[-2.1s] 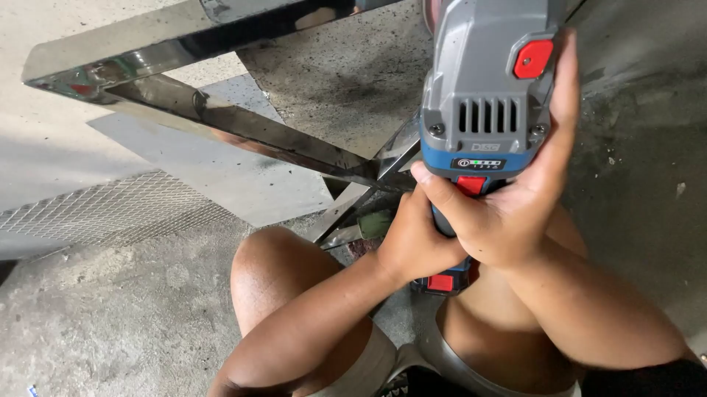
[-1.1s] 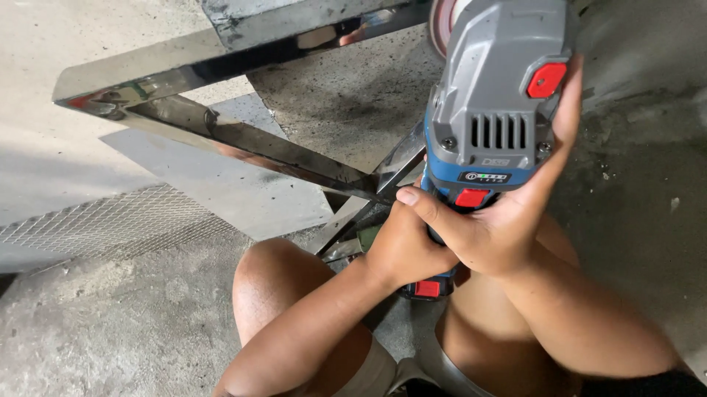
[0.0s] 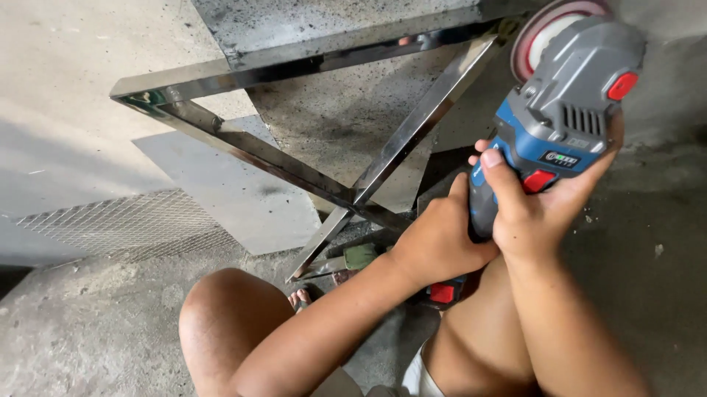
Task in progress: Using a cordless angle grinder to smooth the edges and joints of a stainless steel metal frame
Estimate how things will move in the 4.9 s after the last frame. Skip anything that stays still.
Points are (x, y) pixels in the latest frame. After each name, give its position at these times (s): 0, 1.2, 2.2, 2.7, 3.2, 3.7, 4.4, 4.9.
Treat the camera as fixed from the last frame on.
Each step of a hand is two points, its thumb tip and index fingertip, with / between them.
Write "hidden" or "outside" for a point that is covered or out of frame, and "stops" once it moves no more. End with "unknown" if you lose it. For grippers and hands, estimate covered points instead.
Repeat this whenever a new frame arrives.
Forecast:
grey and blue cordless angle grinder: (546, 143) (513, 147) (478, 152) (485, 152) (486, 153) (492, 153) stops
left hand: (493, 245)/(468, 190) (490, 243)/(466, 182) (488, 233)/(467, 180) (486, 233)/(468, 187) (483, 232)/(468, 184) (488, 232)/(468, 179) (488, 229)/(471, 179) (487, 230)/(464, 174)
right hand: (493, 160)/(601, 103) (461, 155)/(579, 74) (434, 170)/(532, 88) (440, 165)/(540, 88) (440, 165)/(538, 94) (445, 163)/(548, 89) stops

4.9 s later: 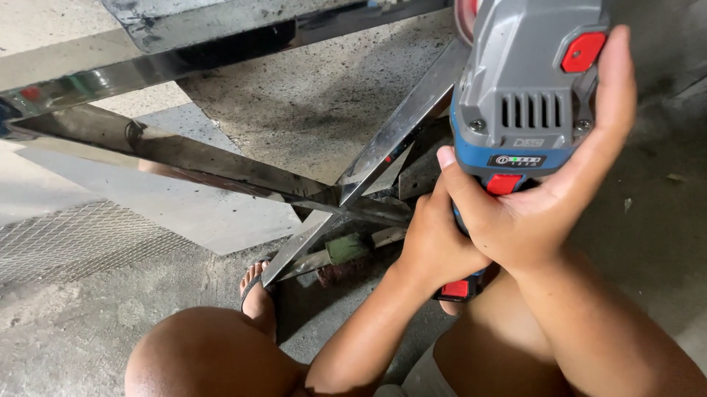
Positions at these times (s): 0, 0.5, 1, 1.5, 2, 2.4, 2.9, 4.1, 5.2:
grey and blue cordless angle grinder: (513, 138) (492, 139) (499, 137) (493, 137) (499, 133) (510, 127) (512, 128) (483, 131) (490, 131)
left hand: (499, 232)/(473, 165) (493, 226)/(472, 162) (492, 228)/(469, 164) (489, 230)/(465, 176) (483, 224)/(459, 165) (491, 222)/(471, 163) (492, 233)/(468, 171) (487, 222)/(465, 164) (489, 224)/(465, 156)
right hand: (456, 149)/(616, 55) (437, 149)/(589, 56) (445, 147)/(598, 57) (439, 145)/(587, 56) (442, 139)/(596, 51) (453, 135)/(628, 40) (451, 144)/(625, 40) (428, 149)/(578, 36) (430, 144)/(587, 36)

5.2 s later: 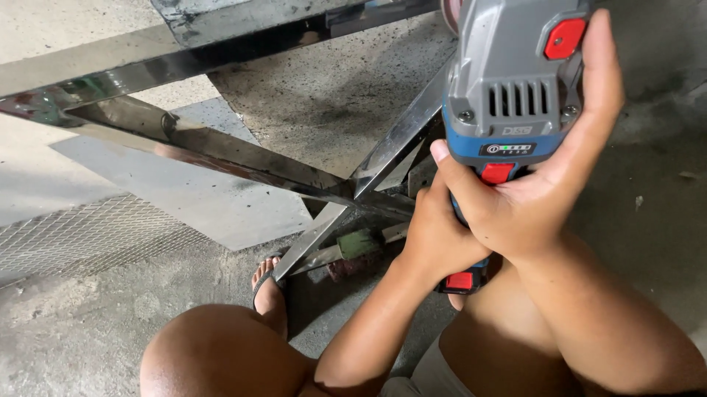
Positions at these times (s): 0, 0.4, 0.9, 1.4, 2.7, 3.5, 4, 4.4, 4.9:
grey and blue cordless angle grinder: (503, 130) (503, 129) (498, 128) (550, 124) (515, 130) (506, 131) (504, 131) (484, 142) (502, 136)
left hand: (500, 221)/(477, 155) (497, 219)/(478, 155) (500, 222)/(477, 155) (526, 238)/(498, 172) (504, 230)/(483, 160) (500, 225)/(480, 161) (499, 228)/(483, 162) (500, 223)/(480, 176) (503, 227)/(483, 163)
right hand: (445, 143)/(599, 41) (444, 138)/(601, 41) (435, 143)/(587, 35) (547, 163)/(614, 59) (502, 145)/(603, 29) (503, 144)/(587, 30) (496, 142)/(591, 34) (481, 156)/(554, 37) (496, 147)/(572, 37)

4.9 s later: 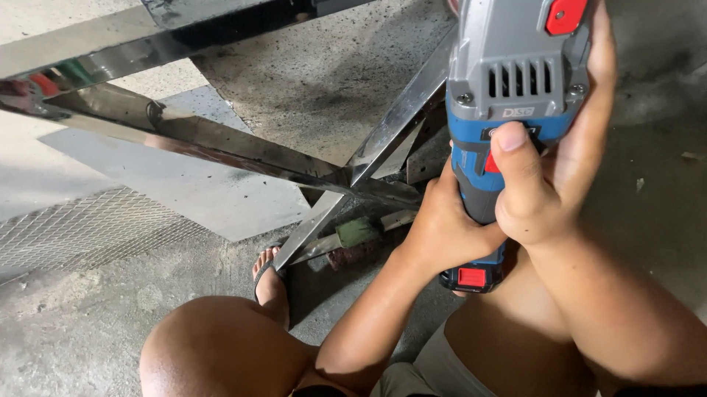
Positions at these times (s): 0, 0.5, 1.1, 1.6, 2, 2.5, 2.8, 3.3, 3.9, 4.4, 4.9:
grey and blue cordless angle grinder: (507, 121) (491, 127) (506, 120) (488, 126) (514, 115) (503, 122) (473, 130) (444, 139) (471, 131) (460, 134) (443, 139)
left hand: (507, 217)/(487, 151) (501, 215)/(481, 161) (507, 217)/(490, 158) (499, 211)/(478, 159) (504, 212)/(478, 141) (498, 218)/(482, 149) (484, 219)/(463, 162) (474, 213)/(450, 169) (485, 219)/(461, 160) (479, 217)/(456, 166) (471, 217)/(444, 166)
right hand: (501, 132)/(586, 9) (488, 144)/(573, 16) (503, 133)/(592, 11) (486, 142)/(563, 15) (517, 127)/(601, 13) (496, 132)/(588, 17) (466, 145)/(540, 23) (439, 159)/(495, 30) (465, 147)/(527, 29) (453, 151)/(516, 31) (436, 161)/(496, 28)

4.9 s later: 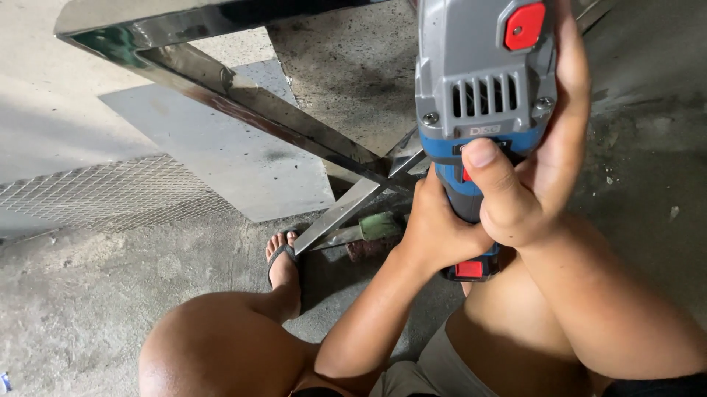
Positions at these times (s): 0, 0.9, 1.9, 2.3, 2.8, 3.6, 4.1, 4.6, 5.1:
grey and blue cordless angle grinder: (478, 129) (534, 111) (546, 113) (520, 121) (534, 117) (528, 119) (515, 122) (547, 119) (535, 123)
left hand: (496, 212)/(473, 158) (499, 218)/(481, 152) (506, 218)/(493, 149) (506, 217)/(499, 156) (501, 214)/(492, 151) (504, 216)/(493, 149) (502, 213)/(498, 151) (511, 212)/(503, 150) (513, 210)/(507, 147)
right hand: (473, 148)/(556, 13) (489, 127)/(593, 14) (476, 116)/(656, 20) (466, 138)/(616, 19) (471, 124)/(634, 28) (472, 131)/(632, 32) (459, 136)/(610, 30) (488, 122)/(650, 32) (479, 134)/(634, 26)

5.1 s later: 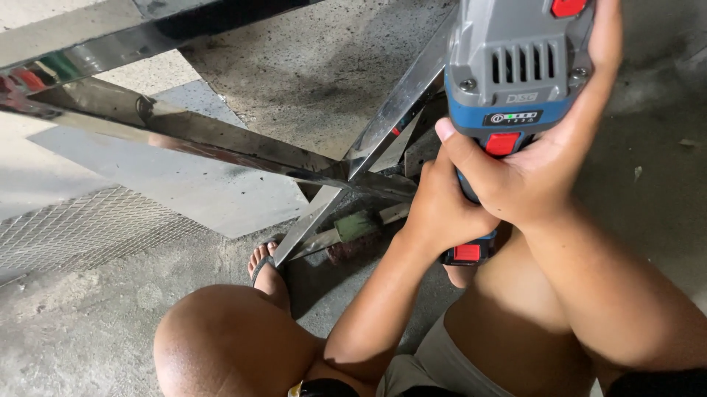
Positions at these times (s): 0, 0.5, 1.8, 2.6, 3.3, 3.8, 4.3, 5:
grey and blue cordless angle grinder: (508, 110) (549, 105) (501, 112) (506, 110) (484, 117) (511, 114) (481, 119) (498, 115)
left hand: (497, 198)/(484, 136) (505, 205)/(490, 134) (491, 198)/(475, 140) (489, 198)/(473, 142) (488, 198)/(472, 144) (498, 199)/(480, 141) (484, 195)/(476, 149) (492, 201)/(476, 142)
right hand: (456, 127)/(594, 7) (493, 114)/(666, 11) (447, 125)/(589, 20) (453, 120)/(591, 20) (434, 134)/(555, 19) (459, 126)/(592, 23) (433, 135)/(552, 24) (451, 131)/(574, 25)

